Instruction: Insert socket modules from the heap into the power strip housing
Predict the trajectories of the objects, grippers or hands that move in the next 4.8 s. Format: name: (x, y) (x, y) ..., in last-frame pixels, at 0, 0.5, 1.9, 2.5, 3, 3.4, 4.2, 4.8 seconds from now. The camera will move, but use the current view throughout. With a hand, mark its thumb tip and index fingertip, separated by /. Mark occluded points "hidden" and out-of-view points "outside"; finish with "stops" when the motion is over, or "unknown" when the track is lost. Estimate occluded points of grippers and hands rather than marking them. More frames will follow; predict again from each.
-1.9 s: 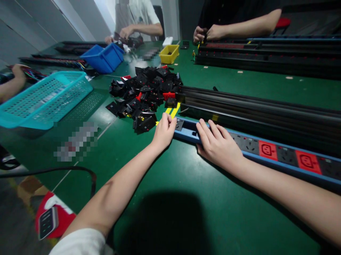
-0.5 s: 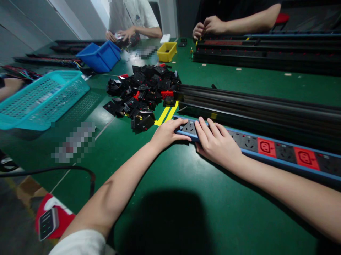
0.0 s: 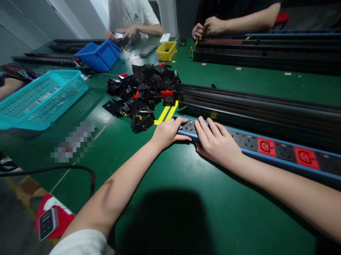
black socket module: (147, 120) (147, 120) (147, 120) (147, 120) (147, 120) (145, 119) (155, 116) (162, 113)
left hand: (190, 141)/(184, 123) (191, 140)/(183, 128) (169, 110)/(174, 124) (170, 112)/(175, 124) (167, 111)/(173, 123) (166, 110)/(171, 120) (168, 110)/(175, 125) (165, 112)/(166, 109)
right hand: (199, 140)/(197, 122) (199, 140)/(197, 122) (199, 142)/(192, 127) (198, 142)/(195, 128) stops

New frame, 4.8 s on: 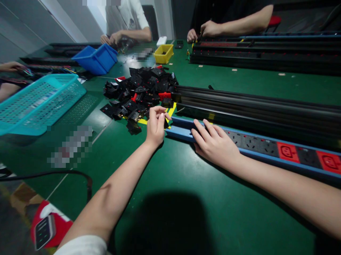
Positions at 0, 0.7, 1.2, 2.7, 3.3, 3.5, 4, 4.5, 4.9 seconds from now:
black socket module: (160, 115) (165, 119) (165, 117) (165, 122) (166, 121) (166, 122) (167, 122) stops
left hand: (163, 115)/(164, 111) (162, 120)/(163, 110) (167, 115)/(163, 112) (161, 113)/(167, 115) (160, 113)/(166, 117) (160, 112)/(166, 117) (161, 113)/(170, 115) stops
right hand: (198, 143)/(193, 130) (197, 143)/(193, 130) (197, 143)/(193, 131) (197, 143)/(193, 130) (197, 143)/(193, 130) (198, 143)/(193, 130) (197, 142)/(193, 130) (197, 142)/(192, 129) (197, 141)/(197, 122)

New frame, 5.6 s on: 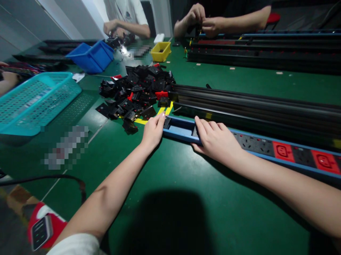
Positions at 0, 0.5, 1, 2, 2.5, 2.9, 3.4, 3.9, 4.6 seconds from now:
black socket module: (167, 123) (168, 122) (168, 124) (183, 127) (187, 128) (188, 128) (188, 129) (191, 126) (192, 126)
left hand: (164, 114)/(168, 114) (166, 115)/(167, 114) (174, 122)/(169, 119) (177, 124)/(176, 129) (185, 142)/(182, 126) (185, 143)/(184, 122) (185, 142)/(184, 123) (161, 109)/(172, 122) (163, 109)/(172, 123)
right hand: (195, 141)/(196, 117) (196, 140)/(197, 116) (196, 140)/(197, 116) (196, 140)/(197, 117) (196, 140)/(197, 117) (196, 140)/(197, 117) (196, 140)/(197, 117) (196, 141)/(181, 130) (197, 142)/(180, 131)

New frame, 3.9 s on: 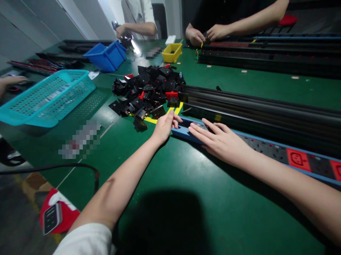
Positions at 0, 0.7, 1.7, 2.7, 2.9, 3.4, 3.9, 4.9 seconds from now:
black socket module: (158, 112) (158, 112) (158, 112) (158, 112) (159, 112) (164, 113) (168, 115) (171, 111)
left hand: (172, 109)/(181, 122) (174, 109)/(181, 123) (174, 110)/(180, 123) (166, 114)/(159, 104) (165, 116)/(156, 103) (169, 120)/(164, 107) (168, 119)/(165, 109) (172, 110)/(166, 104)

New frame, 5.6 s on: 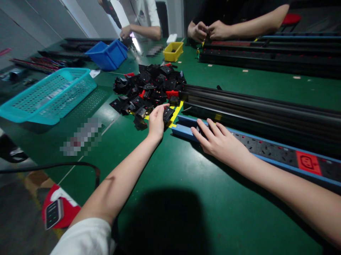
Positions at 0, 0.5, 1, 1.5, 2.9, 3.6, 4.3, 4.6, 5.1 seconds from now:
black socket module: (167, 115) (169, 118) (171, 120) (173, 120) (176, 121) (181, 123) (189, 126) stops
left hand: (163, 106)/(169, 105) (164, 109)/(169, 110) (167, 111)/(172, 113) (168, 111)/(173, 113) (172, 115)/(177, 113) (180, 118)/(182, 114) (189, 125)/(184, 126) (192, 139)/(187, 121) (191, 138)/(187, 121)
right hand: (204, 144)/(193, 129) (204, 144)/(192, 129) (204, 144)/(192, 129) (204, 144)/(192, 129) (204, 144)/(192, 129) (204, 144)/(192, 129) (204, 142)/(196, 123) (204, 142)/(198, 121) (203, 142)/(198, 120)

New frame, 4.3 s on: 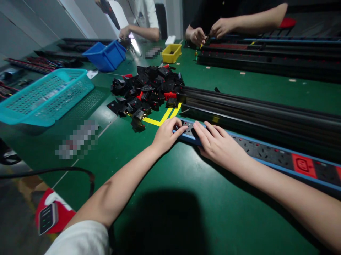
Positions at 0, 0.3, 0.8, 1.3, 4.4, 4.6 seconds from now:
left hand: (187, 128)/(182, 128) (189, 142)/(185, 124) (189, 141)/(185, 124) (170, 115)/(174, 119) (144, 72)/(144, 71) (138, 66)/(139, 66)
right hand: (201, 145)/(193, 126) (202, 144)/(195, 124) (200, 144)/(195, 123) (196, 143)/(182, 125) unknown

